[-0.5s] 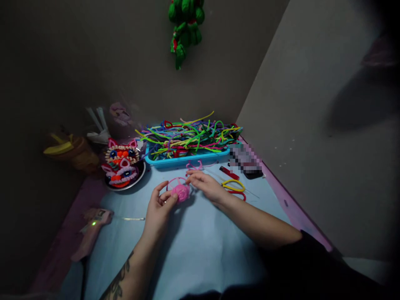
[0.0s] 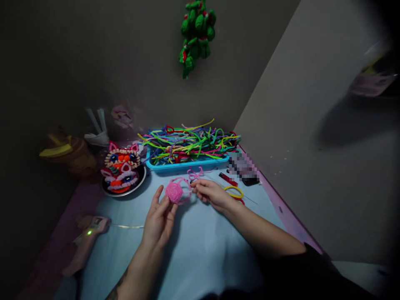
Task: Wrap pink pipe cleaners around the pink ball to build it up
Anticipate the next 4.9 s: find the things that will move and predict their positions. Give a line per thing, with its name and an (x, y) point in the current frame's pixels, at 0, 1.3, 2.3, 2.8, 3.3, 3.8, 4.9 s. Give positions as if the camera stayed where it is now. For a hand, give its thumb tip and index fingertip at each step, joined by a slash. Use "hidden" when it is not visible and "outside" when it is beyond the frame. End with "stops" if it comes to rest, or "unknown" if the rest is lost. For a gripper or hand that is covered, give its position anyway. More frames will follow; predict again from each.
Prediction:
pile of multicolored pipe cleaners: (189, 145) (183, 145) (178, 145) (179, 145) (177, 137) (181, 139) (181, 139)
right hand: (195, 188)/(193, 187) (188, 149)/(178, 140) (191, 156)/(180, 147) (194, 149)/(185, 140) (187, 150)/(182, 135) (206, 168)/(199, 164) (212, 125)/(211, 132)

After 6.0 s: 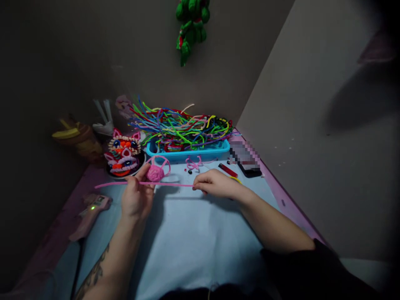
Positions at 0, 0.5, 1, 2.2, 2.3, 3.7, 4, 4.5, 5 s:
pink pipe cleaner ball with loop frame: (156, 172) (163, 176) (164, 182) (170, 170) (170, 167) (165, 175) (167, 177) stops
long pink pipe cleaner: (148, 183) (157, 189) (150, 163) hidden hidden (186, 161) (212, 174) (210, 172) (208, 173)
left hand: (127, 171)/(147, 167) (143, 179)/(160, 172) (163, 182)/(162, 168) (160, 181)/(151, 171) (157, 181)/(147, 171) (161, 180)/(161, 170) (164, 182)/(165, 172) (166, 184)/(165, 172) (167, 184)/(165, 173)
right hand: (195, 187)/(195, 192) (207, 167)/(203, 169) (142, 168)/(134, 170) (182, 165)/(180, 167) (181, 165)/(179, 168) (178, 174)/(174, 176) (175, 181)/(168, 180) (175, 178)/(172, 178) (175, 179)/(171, 179)

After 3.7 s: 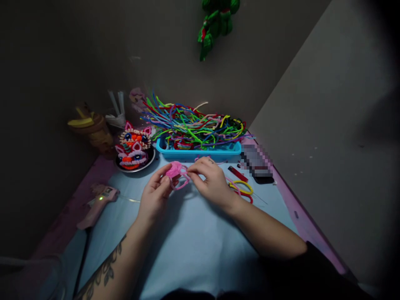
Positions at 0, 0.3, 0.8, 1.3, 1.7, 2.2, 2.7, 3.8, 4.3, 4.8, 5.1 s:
long pink pipe cleaner: (199, 159) (225, 176) (223, 173) (221, 174) (223, 174) (224, 185) hidden hidden (189, 194) (200, 208) (207, 218)
left hand: (172, 177)/(172, 167) (176, 179)/(176, 169) (177, 182)/(176, 169) (177, 182)/(176, 170) (173, 179)/(171, 169) (175, 179)/(172, 169) (177, 181)/(174, 177) (178, 186)/(179, 185) (176, 187)/(181, 187) (179, 186)/(178, 182) (179, 190)/(182, 184)
right hand: (190, 172)/(185, 174) (185, 179)/(178, 177) (186, 176)/(182, 175) (185, 177)/(181, 176) (187, 174)/(184, 175) (184, 178)/(179, 180) (180, 181)/(179, 186) (181, 183)/(182, 189) (179, 183)/(183, 189) (182, 185)/(180, 188) (182, 185)/(184, 192)

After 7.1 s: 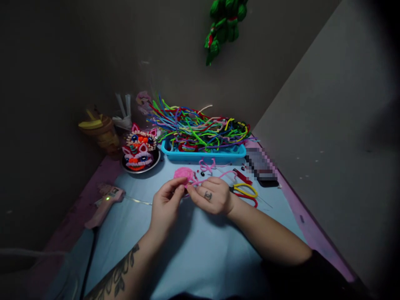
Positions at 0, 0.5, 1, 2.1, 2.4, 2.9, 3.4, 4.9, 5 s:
long pink pipe cleaner: (223, 175) (227, 187) (226, 173) (237, 180) (233, 181) (231, 176) (228, 174) (229, 177) (228, 179)
right hand: (192, 195)/(187, 193) (186, 188)/(187, 189) (190, 188)/(186, 188) (191, 191)/(193, 193) (192, 182)/(189, 182) (193, 186)/(185, 182) (191, 184)/(186, 181) (191, 185)/(188, 187) (191, 184)/(190, 189)

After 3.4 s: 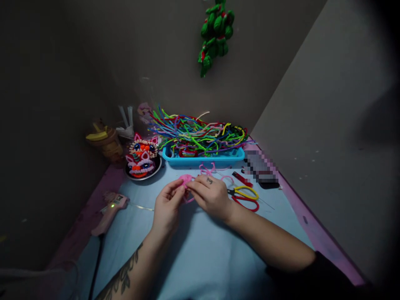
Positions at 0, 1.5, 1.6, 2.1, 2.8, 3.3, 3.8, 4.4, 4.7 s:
pink pipe cleaner ball with loop frame: (186, 182) (184, 181) (183, 179) (182, 178) (185, 178) (183, 181) (185, 181) (172, 177) (172, 176)
long pink pipe cleaner: (226, 178) (227, 180) (226, 182) (189, 187) (212, 189) (227, 190) (230, 190) (196, 178) (200, 172)
left hand: (186, 187)/(182, 182) (185, 190)/(182, 183) (185, 190)/(183, 184) (183, 189)/(177, 175) (184, 189)/(179, 180) (185, 189)/(182, 183) (187, 189)/(184, 179) (175, 182)/(169, 174) (174, 182)/(168, 173)
right hand: (191, 188)/(187, 186) (191, 190)/(189, 191) (192, 188)/(191, 193) (193, 187)/(192, 191) (190, 183)/(193, 183) (188, 186)/(190, 190) (189, 186)/(189, 188) (209, 180)/(206, 182) (216, 170)/(214, 173)

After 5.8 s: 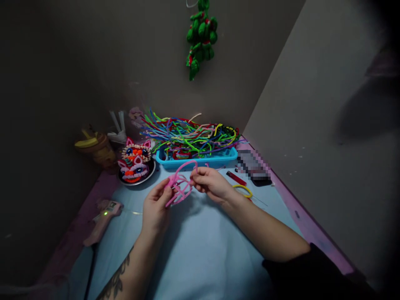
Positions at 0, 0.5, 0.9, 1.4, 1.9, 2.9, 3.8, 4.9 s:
long pink pipe cleaner: (191, 163) (190, 171) (196, 189) (200, 180) (170, 212) (187, 198) (196, 234) (200, 163)
right hand: (189, 177)/(192, 179) (184, 192)/(183, 172) (182, 203)/(176, 193) (176, 213)/(175, 214) (192, 187)/(187, 182) (185, 189)/(180, 189) (182, 233)/(174, 238) (185, 188)/(180, 186)

